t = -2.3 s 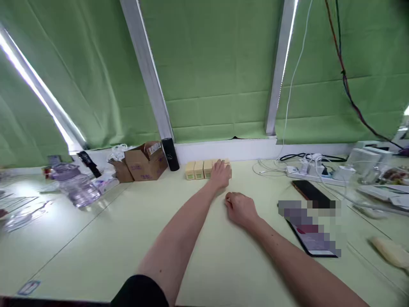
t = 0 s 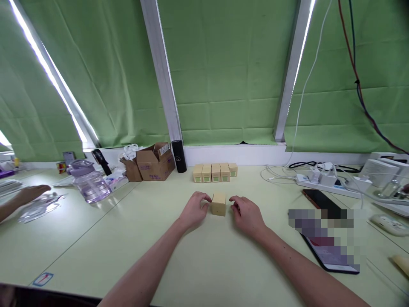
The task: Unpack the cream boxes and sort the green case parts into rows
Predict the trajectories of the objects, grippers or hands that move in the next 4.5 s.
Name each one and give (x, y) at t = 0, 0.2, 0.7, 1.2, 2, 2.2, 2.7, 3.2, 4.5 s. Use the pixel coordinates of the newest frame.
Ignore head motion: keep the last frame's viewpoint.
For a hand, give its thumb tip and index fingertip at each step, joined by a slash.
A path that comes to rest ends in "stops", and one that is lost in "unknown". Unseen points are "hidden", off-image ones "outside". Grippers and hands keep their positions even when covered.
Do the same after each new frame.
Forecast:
left hand: (205, 205)/(211, 203) (210, 205)/(212, 195) (218, 215)/(215, 202) (224, 216)/(216, 200) (215, 204)/(218, 196) (214, 203)/(218, 199) (218, 205)/(222, 199) (218, 207)/(224, 200) (221, 212)/(223, 200)
right hand: (236, 206)/(231, 203) (233, 210)/(229, 212) (236, 206)/(231, 203) (236, 202)/(232, 197) (235, 203)/(235, 196) (232, 209)/(233, 196) (231, 209)/(229, 197) (231, 210)/(229, 197) (241, 199)/(233, 189)

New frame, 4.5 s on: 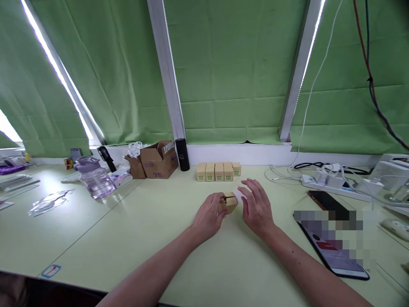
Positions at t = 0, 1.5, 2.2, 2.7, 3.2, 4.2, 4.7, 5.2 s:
small cream cardboard box with green label: (229, 203) (225, 204) (227, 205) (227, 203) (221, 190) (219, 189) (229, 191) (230, 187)
green case part with white insert: hidden hidden (231, 205) (233, 201) (242, 194) (239, 202) (243, 202) (243, 202)
clear plastic case cover: hidden hidden hidden hidden (239, 198) (239, 208) hidden hidden
left hand: (224, 211)/(226, 199) (227, 213)/(223, 191) (225, 214)/(231, 193) (220, 209)/(230, 191) (213, 202)/(215, 181) (212, 190)/(216, 186) (218, 193)/(222, 187) (227, 204)/(224, 186)
right hand: (245, 198)/(237, 188) (235, 205)/(234, 204) (234, 203)/(233, 205) (236, 198)/(237, 201) (246, 188)/(247, 193) (240, 195)/(237, 191) (233, 198)/(233, 195) (233, 197)/(233, 191)

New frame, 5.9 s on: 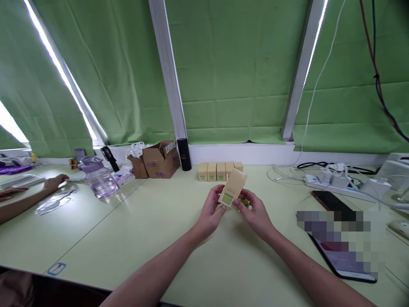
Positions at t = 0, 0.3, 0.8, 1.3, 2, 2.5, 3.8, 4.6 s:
small cream cardboard box with green label: (232, 189) (231, 190) (233, 189) (232, 189) (232, 190) (232, 191) (232, 193) (221, 190)
left hand: (229, 204)/(225, 188) (229, 206)/(226, 188) (229, 206)/(225, 191) (228, 204)/(225, 193) (225, 202)/(225, 192) (232, 209)/(225, 191) (229, 200)/(224, 200) (212, 194)/(215, 191)
right hand: (235, 199)/(235, 191) (234, 198)/(235, 192) (237, 196)/(235, 192) (237, 196)/(237, 192) (236, 196)/(238, 193) (236, 197)/(238, 193) (236, 199)/(239, 195) (248, 196)/(247, 192)

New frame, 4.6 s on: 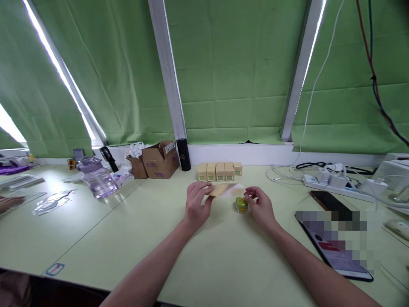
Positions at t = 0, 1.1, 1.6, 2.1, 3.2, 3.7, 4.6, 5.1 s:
small cream cardboard box with green label: (220, 190) (187, 191) stops
green case part with white insert: (241, 203) (241, 203) (241, 202) (241, 201) (238, 192) (234, 198) (236, 196) (231, 199)
clear plastic case cover: (241, 209) (241, 209) (241, 208) (241, 207) (239, 198) (238, 200) (242, 197) (237, 201)
left hand: (211, 194)/(214, 191) (181, 189)/(180, 189) (183, 183)/(181, 176) (225, 215)/(233, 202) (226, 206)/(229, 193) (227, 200)/(226, 196) (232, 192)/(231, 192) (226, 197)/(226, 199)
right hand: (247, 196)/(246, 191) (247, 195)/(246, 193) (243, 198)/(244, 194) (242, 208)/(241, 197) (243, 196)/(243, 185) (234, 204)/(241, 185) (235, 206)/(241, 187) (233, 207)/(235, 190)

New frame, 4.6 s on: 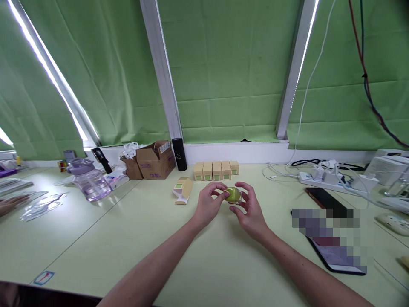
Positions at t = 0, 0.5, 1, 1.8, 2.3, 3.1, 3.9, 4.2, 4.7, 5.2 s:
green case part with white insert: (232, 195) (227, 199) (225, 197) (218, 196) (219, 197) (232, 196) (231, 194) (230, 198) stops
clear plastic case cover: (237, 197) (233, 201) (233, 201) (245, 193) stops
left hand: (227, 192)/(227, 192) (221, 197)/(222, 199) (219, 195)/(219, 197) (215, 189)/(211, 197) (217, 197)/(213, 199) (216, 190)/(216, 202) (223, 195)/(220, 192) (227, 199)/(227, 193) (227, 201)/(229, 194) (229, 202)/(232, 196)
right hand: (231, 206)/(237, 186) (229, 207)/(231, 190) (231, 206)/(230, 189) (250, 197)/(248, 197) (240, 200)/(232, 192) (236, 196)/(233, 195) (232, 198)/(233, 192) (232, 204)/(230, 193) (233, 205)/(225, 194) (232, 205)/(226, 197)

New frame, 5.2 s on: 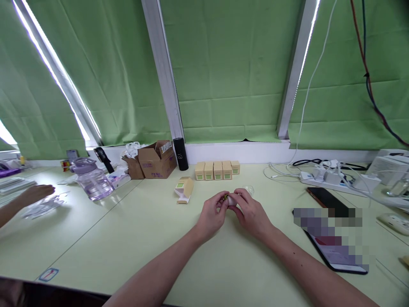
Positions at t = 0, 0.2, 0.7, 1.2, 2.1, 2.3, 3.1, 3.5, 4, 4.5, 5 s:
left hand: (231, 201)/(233, 195) (231, 201)/(234, 195) (226, 198)/(232, 195) (225, 198)/(230, 194) (227, 206)/(225, 198) (227, 208)/(225, 199) (228, 200)/(232, 193) stops

